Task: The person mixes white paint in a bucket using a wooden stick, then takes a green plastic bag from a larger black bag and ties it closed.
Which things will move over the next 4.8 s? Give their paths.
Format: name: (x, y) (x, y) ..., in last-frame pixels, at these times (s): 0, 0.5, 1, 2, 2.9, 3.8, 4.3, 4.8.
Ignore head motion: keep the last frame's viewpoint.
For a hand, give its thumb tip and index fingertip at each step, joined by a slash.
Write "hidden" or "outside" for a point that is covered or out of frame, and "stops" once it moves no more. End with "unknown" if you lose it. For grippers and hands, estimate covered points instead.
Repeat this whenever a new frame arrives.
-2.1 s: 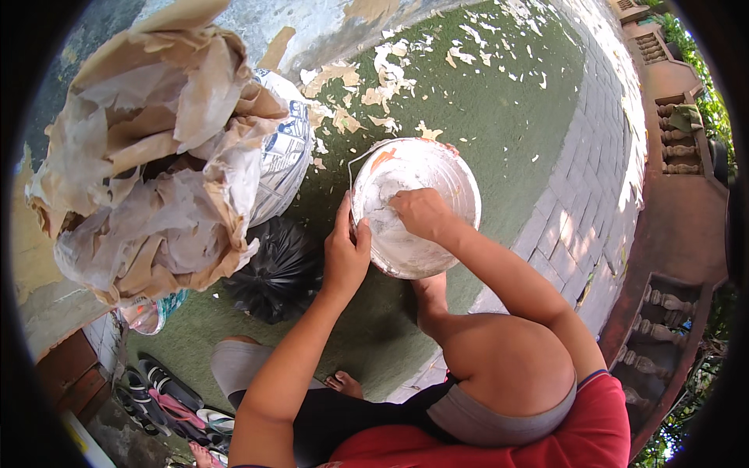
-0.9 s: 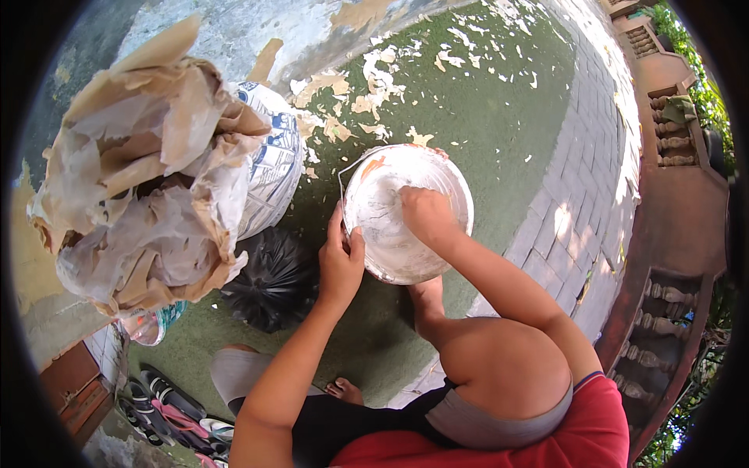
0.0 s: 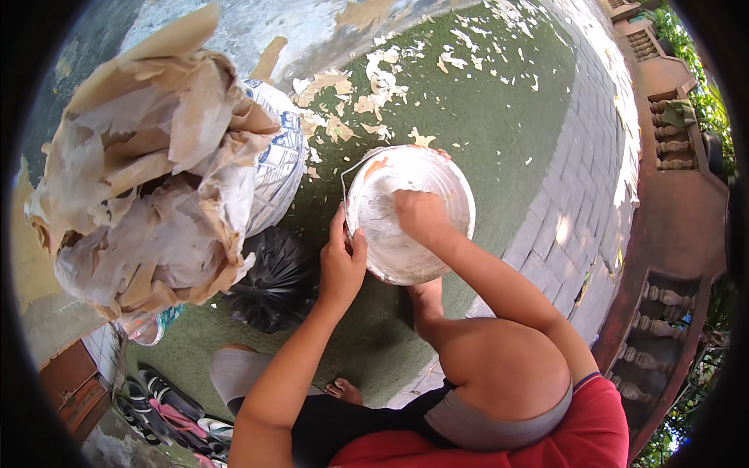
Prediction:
orange bucket coated with white paint: (411, 215) (410, 215) (411, 215) (413, 215) (411, 215) (411, 215) (420, 243) (353, 448)
paint-covered mixing scraper: (390, 201) (393, 176) (387, 179) (397, 230) (394, 210) (396, 211) (424, 233) (370, 374)
left hand: (362, 232)/(343, 205) (362, 231)/(343, 204) (362, 231)/(343, 203) (361, 231)/(342, 205) (361, 231)/(343, 205) (365, 227)/(358, 219) (395, 245)/(384, 238) (354, 433)/(337, 413)
right hand: (399, 203)/(400, 201) (407, 174)/(406, 173) (401, 187)/(397, 179) (396, 229)/(404, 235) (413, 214)/(410, 211) (411, 218)/(414, 217) (433, 230)/(438, 223) (422, 362)/(415, 346)

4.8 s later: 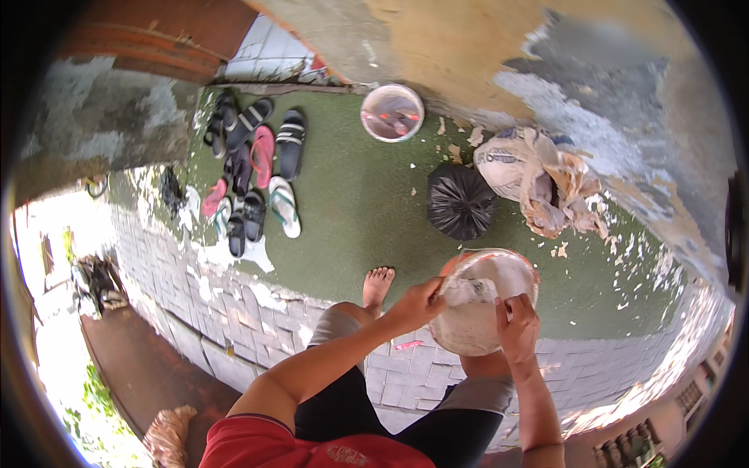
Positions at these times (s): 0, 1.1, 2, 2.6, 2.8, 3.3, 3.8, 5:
orange bucket coated with white paint: (482, 301) (228, 196) (283, 147) (302, 112) (305, 98) (264, 21) stops
paint-covered mixing scraper: (477, 290) (256, 186) (317, 146) (331, 117) hidden hidden hidden hidden
large open black plastic bag: hidden (348, 13) (348, 13) (348, 13) (352, 7) (369, 26) (376, 24) (370, 28)
left hand: (445, 300)/(445, 286) (233, 212)/(237, 204) (218, 90)/(221, 88) (316, 20)/(322, 21) (345, 16)/(351, 10) (341, 68)/(344, 65) (351, 28)/(356, 25) (335, 53)/(334, 51)
right hand: (500, 308)/(505, 301) (358, 213)/(368, 202) (366, 178)/(378, 169) (375, 151)/(383, 141) (374, 137)/(384, 126) (302, 76)/(307, 69) (365, 40)/(379, 39) (363, 26)/(366, 28)

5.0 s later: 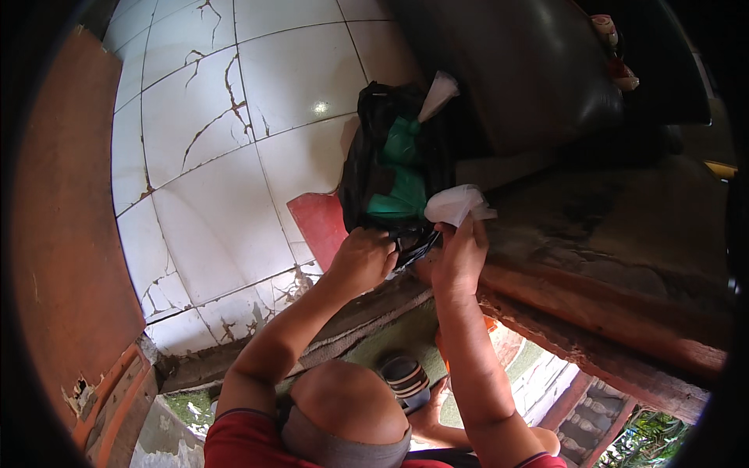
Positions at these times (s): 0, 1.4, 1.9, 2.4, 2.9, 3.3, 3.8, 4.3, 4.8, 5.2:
orange bucket coated with white paint: (494, 344) (494, 344) (494, 344) (494, 344) (494, 344) (494, 344) (494, 344) (494, 344) (493, 360) (520, 389)
paint-covered mixing scraper: hidden hidden hidden hidden hidden hidden (494, 354) (494, 354) (487, 345) (516, 378)
green plastic bag with white knotted tip: (398, 194) (387, 224) (387, 207) (380, 185) (358, 224) (367, 328) (408, 387) (419, 388) (419, 391) (429, 388)
large open black plastic bag: (398, 171) (391, 183) (402, 182) (386, 196) (389, 183) (387, 197) stops
left hand: (393, 255)/(387, 254) (393, 208)/(404, 196) (369, 148)/(360, 136) (343, 168)/(339, 157) (354, 160)/(351, 147) (354, 177)/(333, 121) (398, 386)/(416, 376) (426, 385)/(429, 370) (446, 344)/(439, 335) (482, 368)/(476, 360)
right hand: (469, 208)/(455, 201) (402, 172)/(395, 180) (409, 171)/(414, 177) (455, 150)/(449, 159) (432, 209)/(425, 233) (389, 348)/(398, 342) (396, 420)/(404, 407) (427, 415)/(427, 402) (419, 419)/(423, 398) (432, 413)/(433, 402)

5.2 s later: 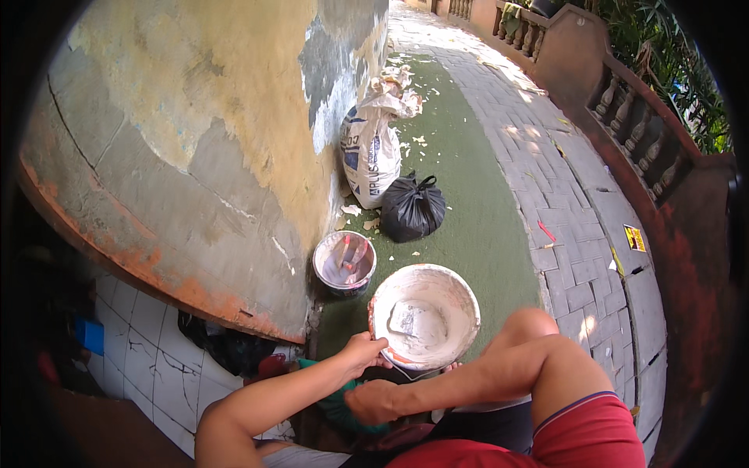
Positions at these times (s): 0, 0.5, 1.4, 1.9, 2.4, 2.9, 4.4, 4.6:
orange bucket coated with white paint: (424, 318) (436, 275) (421, 264) stops
paint-covered mixing scraper: (404, 319) (417, 284) hidden hidden hidden hidden hidden hidden
green plastic bag with white knotted tip: (335, 400) (390, 349) (380, 357) (339, 345) (341, 342) (340, 342) (339, 348) (338, 349)
left hand: (390, 341)/(390, 339) (407, 300)/(409, 299) (391, 360)/(403, 342) (362, 352)/(353, 340) (338, 356)/(337, 343) stops
right hand: (361, 412)/(361, 404) (378, 386)/(379, 377) (398, 347)/(403, 346) (361, 337)/(370, 334) (350, 375)/(361, 376) (339, 369)/(352, 353) (346, 369)/(345, 350) (343, 367)/(344, 348)

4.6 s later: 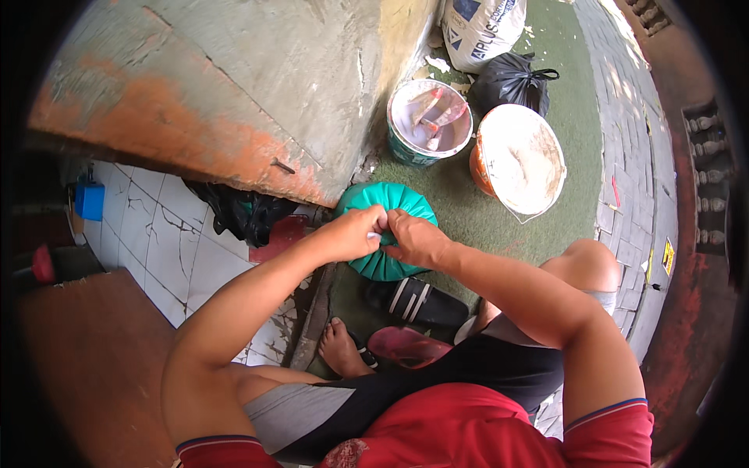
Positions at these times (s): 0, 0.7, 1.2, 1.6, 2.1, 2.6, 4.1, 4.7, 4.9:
green plastic bag with white knotted tip: (386, 227) (400, 225) (399, 226) (397, 226) (399, 232) (399, 222) (397, 235) stops
left hand: (379, 238)/(381, 222) (402, 218)/(399, 200) (399, 212)/(394, 202) (396, 216)/(392, 204) (392, 218)/(387, 208) (396, 211)/(395, 193) (359, 244)/(358, 226) (411, 216)/(402, 205) (407, 212)/(403, 205)
right hand: (385, 251)/(391, 227) (405, 206)/(408, 210) (415, 212)/(406, 192) (411, 208)/(410, 196) (405, 210)/(406, 195) (433, 251)/(448, 227) (443, 237)/(458, 236) (426, 209)/(434, 208) (426, 226)/(438, 208)

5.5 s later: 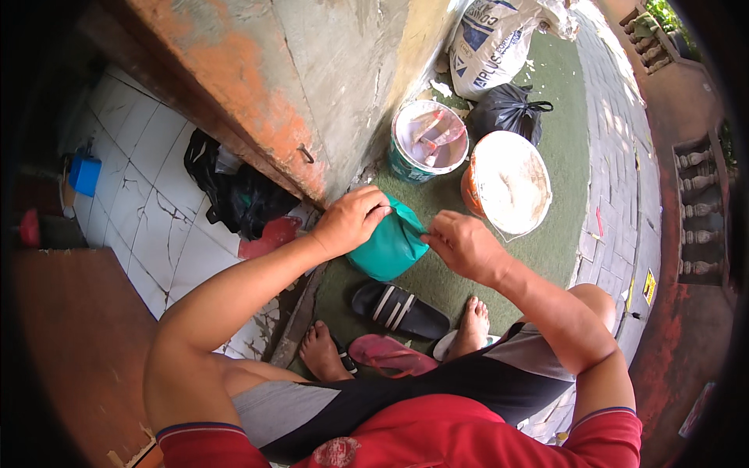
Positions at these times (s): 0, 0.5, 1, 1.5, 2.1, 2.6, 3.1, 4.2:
green plastic bag with white knotted tip: (387, 240) (387, 243) (384, 246) (383, 245) (383, 242) (379, 244) (374, 246) (369, 249)
left hand: (387, 210)/(382, 208) (414, 225)/(412, 213) (410, 226)/(405, 220) (410, 225)/(406, 217) (406, 214)/(404, 209) (411, 224)/(410, 215) (409, 223)/(405, 214) (416, 228)/(407, 217)
right hand: (434, 231)/(446, 229) (431, 226)/(434, 222) (433, 225)/(435, 222) (429, 223)/(431, 218) (428, 220)/(432, 216) (429, 224)/(431, 219) (419, 219)/(425, 213) (421, 224)/(426, 222)

